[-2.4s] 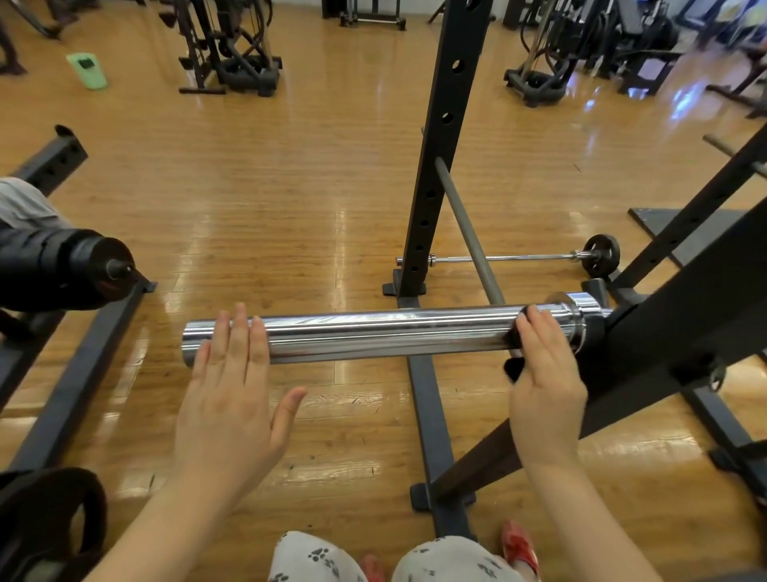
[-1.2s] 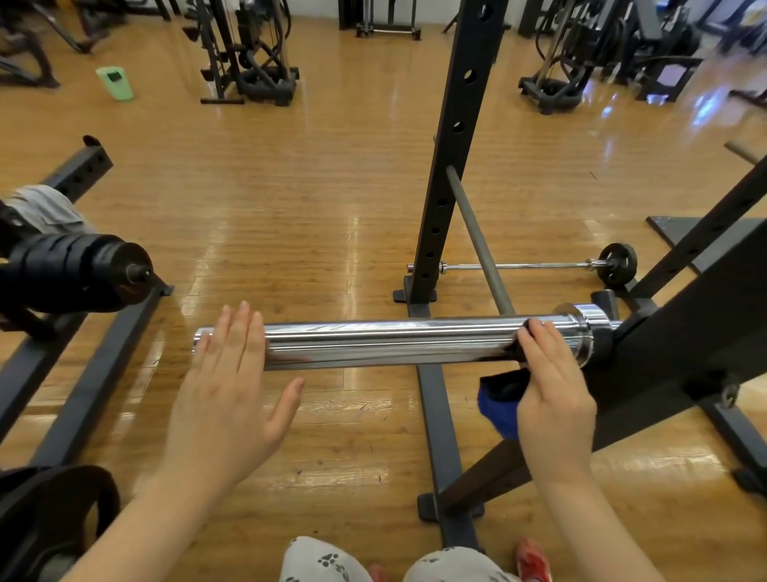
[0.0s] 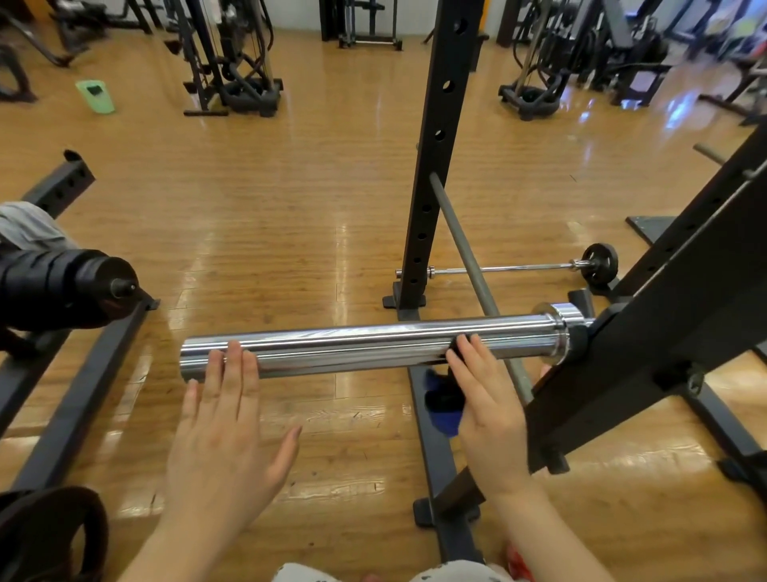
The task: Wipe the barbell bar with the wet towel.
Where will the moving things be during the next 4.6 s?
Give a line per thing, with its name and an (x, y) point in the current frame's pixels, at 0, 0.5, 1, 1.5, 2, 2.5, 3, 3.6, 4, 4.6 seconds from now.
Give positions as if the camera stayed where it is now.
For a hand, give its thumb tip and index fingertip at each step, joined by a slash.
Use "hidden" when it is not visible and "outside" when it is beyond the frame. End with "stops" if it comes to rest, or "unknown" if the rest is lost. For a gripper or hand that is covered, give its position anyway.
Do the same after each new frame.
dark blue towel: (446, 398) (453, 396) (463, 394) (468, 402) (472, 395) (471, 370) (427, 348) (453, 393) (445, 388) (450, 370)
left hand: (301, 412)/(241, 351) (292, 386)/(239, 330) (292, 389)/(244, 339) (293, 377)/(244, 333) (287, 373)/(247, 334) (295, 376)/(248, 334) (300, 374)/(250, 334) (296, 375)/(248, 332) (296, 378)/(249, 331) (294, 384)/(252, 332)
right hand: (469, 382)/(459, 345) (489, 376)/(477, 336) (511, 367)/(499, 330) (517, 375)/(507, 336) (512, 354)/(503, 320) (480, 366)/(473, 315) (437, 356)/(427, 315) (487, 364)/(477, 323) (469, 349)/(469, 313) (464, 330)/(460, 302)

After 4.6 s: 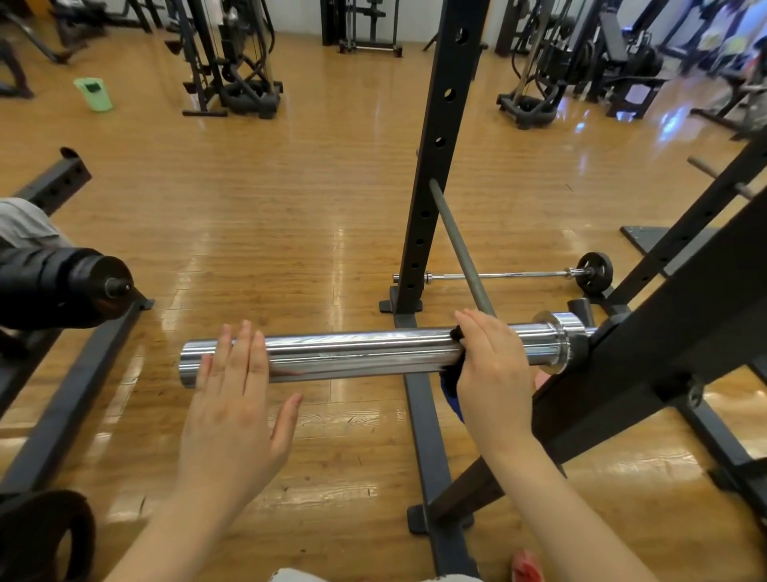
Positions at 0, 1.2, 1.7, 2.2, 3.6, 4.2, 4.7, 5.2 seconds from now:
dark blue towel: (452, 378) (475, 383) (460, 394) (455, 395) (440, 383) (466, 359) (457, 388) (479, 388)
left hand: (295, 390)/(253, 337) (299, 398)/(241, 350) (299, 385)/(246, 338) (297, 377)/(240, 333) (302, 379)/(239, 336) (301, 378)/(238, 332) (299, 400)/(243, 349) (293, 405)/(235, 354)
right hand: (466, 338)/(462, 310) (490, 363)/(478, 331) (477, 370)/(477, 336) (480, 366)/(477, 335) (458, 372)/(451, 328) (457, 366)/(465, 314) (473, 382)/(460, 327) (497, 388)/(488, 327)

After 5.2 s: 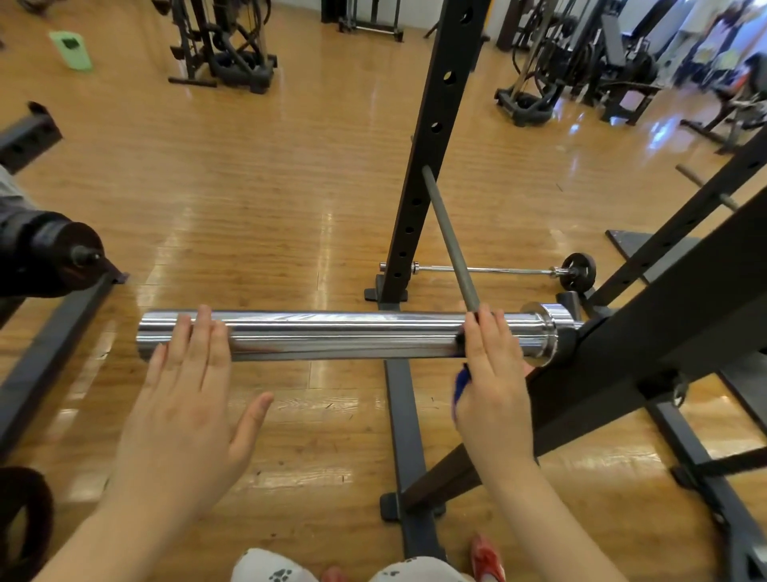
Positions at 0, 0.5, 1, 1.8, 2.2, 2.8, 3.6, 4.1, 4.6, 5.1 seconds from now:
dark blue towel: (461, 377) (469, 344) (440, 346) (503, 411) (534, 414) (441, 346) (523, 402) (436, 349) (393, 345) (374, 382)
left hand: (263, 385)/(202, 328) (269, 370)/(208, 312) (262, 386)/(200, 330) (248, 381)/(197, 323) (259, 372)/(198, 319) (270, 366)/(216, 305) (256, 359)/(186, 308) (244, 380)/(185, 323) (245, 357)/(190, 305) (242, 354)/(191, 307)
right hand: (480, 378)/(475, 314) (479, 372)/(478, 309) (461, 372)/(460, 314) (459, 378)/(460, 317) (486, 383)/(496, 320) (459, 370)/(456, 313) (473, 378)/(480, 318) (452, 384)/(451, 317) (417, 381)/(408, 309) (399, 400)/(386, 314)

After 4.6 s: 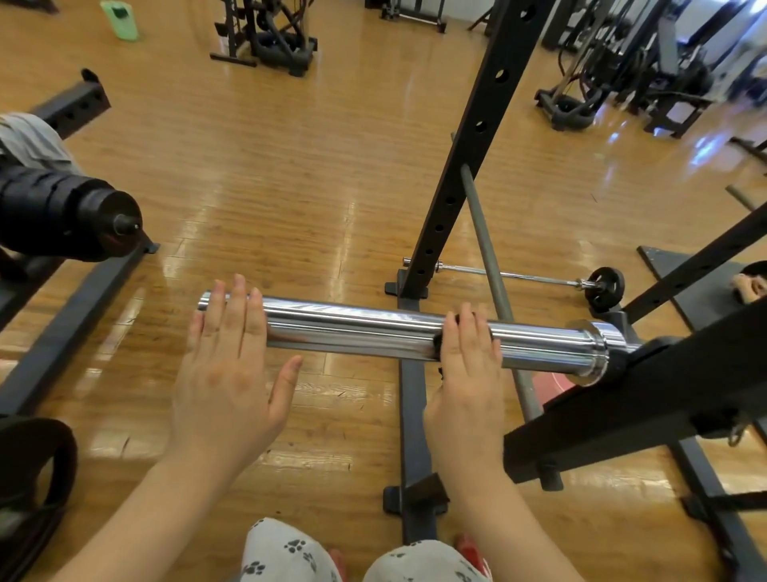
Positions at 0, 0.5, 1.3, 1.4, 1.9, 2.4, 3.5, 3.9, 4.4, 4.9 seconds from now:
dark blue towel: (437, 348) (414, 383) (473, 351) (467, 383) (505, 358) (441, 396) (452, 376) (484, 391) (545, 417) (439, 347)
left hand: (296, 346)/(246, 289) (295, 343)/(246, 290) (292, 341)/(252, 292) (293, 334)/(253, 289) (298, 330)/(255, 269) (310, 308)/(266, 285) (284, 315)/(269, 292) (263, 288)/(255, 282) (257, 274)/(249, 293) (274, 305)/(247, 284)
right hand: (457, 386)/(458, 314) (437, 403)/(435, 317) (486, 383)/(490, 318) (486, 382)/(489, 313) (508, 402)/(518, 338) (462, 379)/(462, 321) (467, 379)/(471, 324) (508, 377)/(514, 323) (495, 386)/(502, 322) (465, 388)/(463, 316)

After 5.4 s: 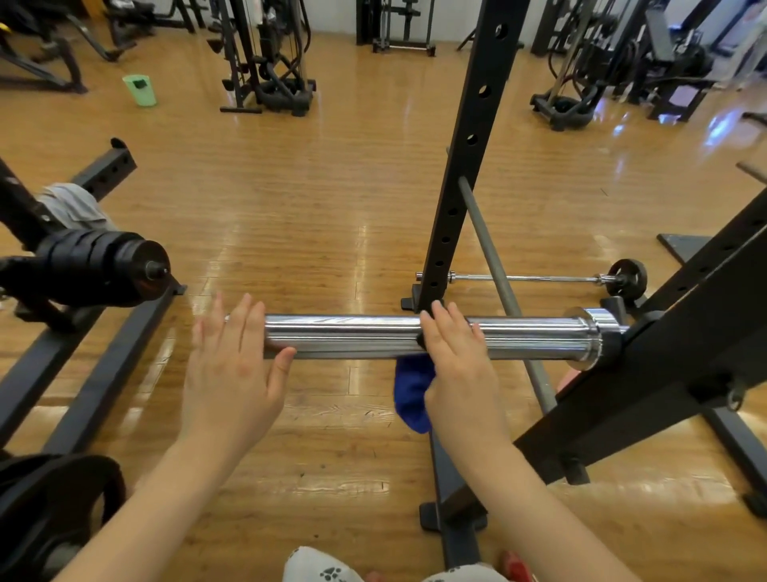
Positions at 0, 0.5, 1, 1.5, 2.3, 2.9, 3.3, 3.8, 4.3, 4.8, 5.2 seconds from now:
dark blue towel: (412, 386) (432, 401) (477, 348) (536, 405) (391, 353) (415, 400) (348, 386) (341, 389) (359, 392) (369, 393) (389, 347)
left hand: (290, 346)/(253, 313) (290, 353)/(253, 315) (289, 355)/(252, 316) (295, 356)/(254, 315) (302, 327)/(302, 321) (278, 369)/(254, 318) (267, 373)/(236, 324) (266, 373)/(236, 324) (289, 387)/(269, 330) (289, 399)/(268, 332) (300, 388)/(271, 334)
right hand: (451, 387)/(435, 319) (457, 376)/(444, 308) (496, 385)/(488, 319) (489, 388)/(489, 323) (425, 374)/(407, 321) (444, 388)/(428, 318) (379, 381)/(357, 315) (365, 391)/(343, 319) (376, 391)/(358, 322) (388, 391)/(369, 324) (427, 382)/(406, 321)

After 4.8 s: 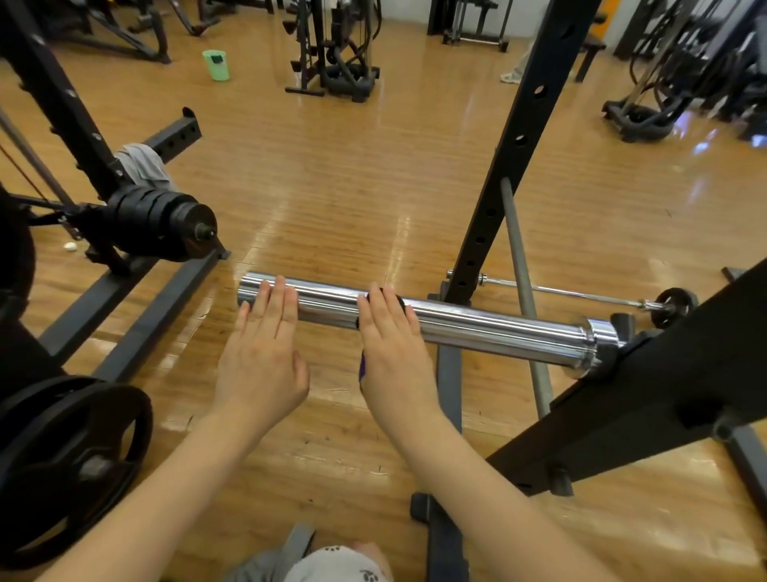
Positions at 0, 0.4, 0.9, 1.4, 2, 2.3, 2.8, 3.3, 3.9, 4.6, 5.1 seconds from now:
dark blue towel: (362, 364) (386, 324) (363, 366) (388, 374) (334, 358) (297, 342) (274, 304) (263, 358) (301, 349) (316, 307) (288, 337)
left hand: (290, 356)/(281, 293) (300, 347)/(283, 296) (305, 320)/(296, 276) (274, 325)/(285, 275) (249, 329)/(266, 278) (246, 347)/(254, 281) (232, 367)/(250, 299) (230, 364)/(251, 302) (250, 334)/(263, 276) (281, 315)/(298, 273) (277, 308)/(301, 267)
right hand: (381, 366)/(372, 300) (417, 363)/(406, 303) (394, 372)/(387, 302) (350, 354)/(353, 288) (353, 361)/(354, 290) (323, 349)/(315, 278) (295, 341)/(270, 274) (299, 347)/(263, 272) (329, 337)/(330, 278) (328, 333)/(336, 276) (310, 338)/(306, 276)

